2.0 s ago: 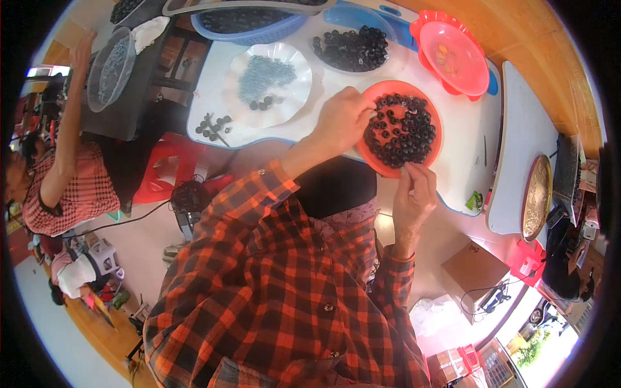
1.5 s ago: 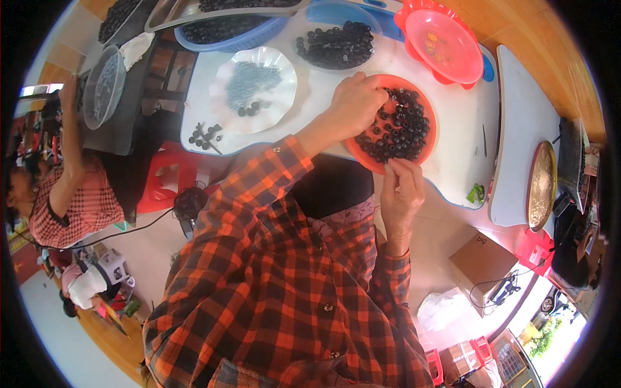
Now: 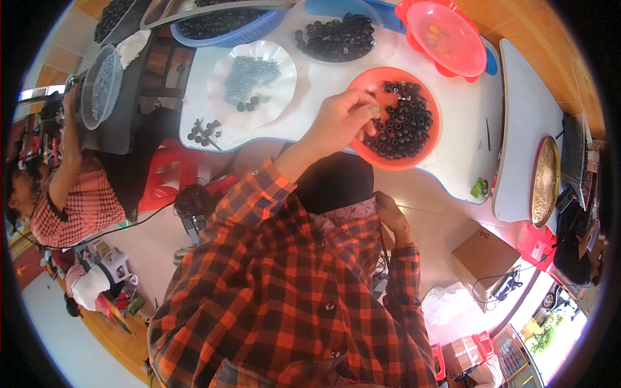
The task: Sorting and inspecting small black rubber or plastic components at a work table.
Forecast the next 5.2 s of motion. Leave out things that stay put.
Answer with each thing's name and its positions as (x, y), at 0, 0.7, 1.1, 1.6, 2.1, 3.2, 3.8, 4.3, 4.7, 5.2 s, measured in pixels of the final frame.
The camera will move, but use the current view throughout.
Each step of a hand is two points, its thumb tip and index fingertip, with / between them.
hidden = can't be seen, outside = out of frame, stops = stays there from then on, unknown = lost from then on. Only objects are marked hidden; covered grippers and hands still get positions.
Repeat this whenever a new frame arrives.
small black round cap: hidden (368, 135) (370, 144) (360, 144) (349, 144) (339, 141) (337, 140) (336, 138) (337, 142) (341, 150)
tiny translucent insert: hidden hidden hidden hidden hidden hidden hidden (391, 93) (370, 133) (358, 149)
left hand: (373, 109)/(376, 109) (360, 126)/(367, 132) (360, 138)/(368, 144) (347, 132)/(361, 142) (337, 132)/(355, 132) (327, 133)/(342, 133) (324, 131)/(338, 133) (323, 133)/(340, 129) (322, 136)/(340, 133) (326, 143)/(344, 139)
right hand: (376, 200)/(371, 198) (385, 205)/(381, 195) (377, 154)/(378, 139) (373, 151)/(374, 142) (376, 150)/(373, 141) (405, 117)/(400, 113) (412, 85)/(416, 85) (396, 103)/(395, 99) (373, 136)/(371, 128) (361, 151)/(359, 144)

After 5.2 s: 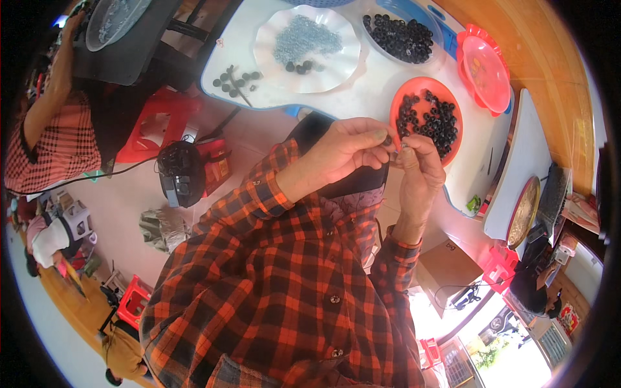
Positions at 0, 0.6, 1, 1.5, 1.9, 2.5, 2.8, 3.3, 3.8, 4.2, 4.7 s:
tiny translucent insert: (402, 145) (400, 145) (398, 146) (400, 148) (402, 149) (405, 151) (403, 151) (405, 152) (410, 158) (402, 156) (400, 154)
left hand: (377, 130)/(392, 131) (387, 146)/(393, 146) (378, 128)/(396, 135) (379, 136)/(393, 131) (379, 138)/(393, 133) (377, 135)/(392, 135) (379, 139)/(394, 138) (380, 139)/(395, 137) stops
right hand: (403, 147)/(405, 140) (395, 152)/(399, 146) (400, 151)/(406, 146) (395, 150)/(401, 143) (395, 151)/(400, 143) (406, 155)/(411, 141) (404, 155)/(410, 140) (405, 157)/(406, 144) (408, 161)/(413, 153) (396, 162)/(406, 158) (393, 158)/(404, 156)

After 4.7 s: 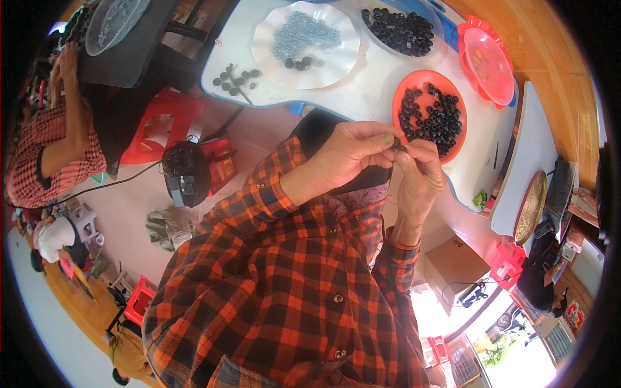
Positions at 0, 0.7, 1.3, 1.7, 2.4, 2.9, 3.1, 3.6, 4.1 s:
left hand: (386, 136)/(399, 133) (389, 140)/(400, 135) (388, 142)/(398, 136) (387, 142)/(397, 137) (386, 146)/(394, 142) (383, 146)/(392, 142) (380, 140)/(392, 139) (379, 135)/(392, 136) (389, 157)/(400, 144)
right hand: (396, 153)/(407, 151) (394, 152)/(406, 151) (393, 153)/(401, 146) (396, 154)/(404, 148) (394, 157)/(399, 152) (388, 157)/(392, 149) (396, 158)/(401, 147) (397, 159)/(402, 148) (398, 163)/(403, 153)

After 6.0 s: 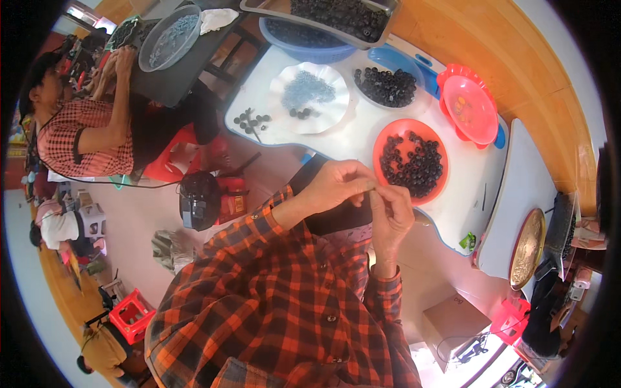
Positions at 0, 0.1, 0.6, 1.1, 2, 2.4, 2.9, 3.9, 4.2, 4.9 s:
small black round cap: hidden hidden hidden hidden hidden hidden hidden (389, 162) (379, 163) (370, 165)
left hand: (370, 181)/(375, 178) (368, 170)/(373, 167) (367, 76)/(369, 73) (365, 21)/(360, 16) (404, 141)/(411, 137) (395, 137)/(399, 136) (403, 147)/(398, 138) (382, 157)/(396, 157) (373, 156)/(384, 160) (362, 162)/(372, 156)
right hand: (372, 194)/(377, 188) (374, 192)/(379, 188) (347, 209)/(349, 204) (346, 209)/(348, 201) (344, 210)/(347, 202) (345, 209)/(347, 201) (343, 209)/(346, 201) (346, 211)/(348, 203) (358, 212)/(360, 204) (410, 141)/(412, 140)

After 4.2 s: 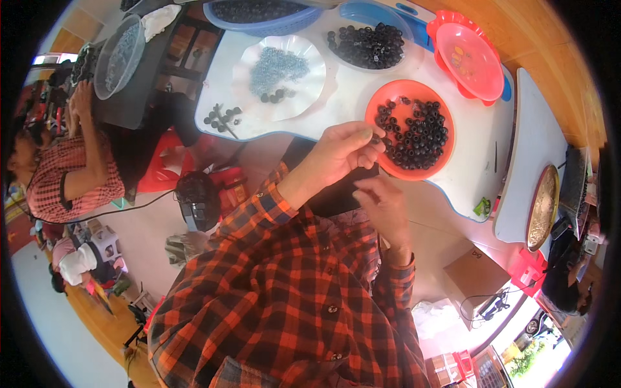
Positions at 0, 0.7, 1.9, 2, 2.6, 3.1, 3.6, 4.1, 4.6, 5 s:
small black round cap: (376, 139) (366, 141) (367, 142) (367, 142) (372, 143) (376, 144) (378, 148) (377, 148) (378, 153) (373, 152)
left hand: (368, 133)/(382, 134) (356, 140)/(367, 130) (358, 140)/(371, 135) (358, 140)/(371, 135) unknown
right hand: (360, 194)/(361, 185) (409, 105)/(411, 103) (412, 106)/(414, 100) (411, 106)/(413, 100) (415, 110)/(415, 100) (400, 146)/(399, 136) (384, 155)/(387, 144) (381, 157)/(383, 145) (381, 160)/(384, 151) (421, 120)/(421, 113)

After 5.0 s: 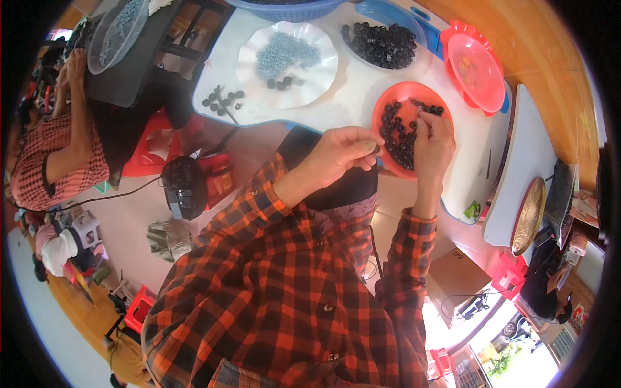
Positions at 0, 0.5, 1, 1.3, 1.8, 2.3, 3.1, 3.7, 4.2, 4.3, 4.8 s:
tiny translucent insert: hidden hidden (400, 131) (389, 145) (386, 146) (392, 153) (390, 154) (387, 155) hidden hidden hidden
right hand: (423, 121)/(423, 115) (415, 104)/(418, 104) (405, 133)/(400, 128) (392, 148)/(389, 141) (386, 154)/(390, 143) (393, 160)/(396, 146) (387, 162)/(394, 149) (382, 162)/(390, 152) (376, 162)/(382, 154) (374, 162)/(380, 155) (380, 169)/(390, 153)

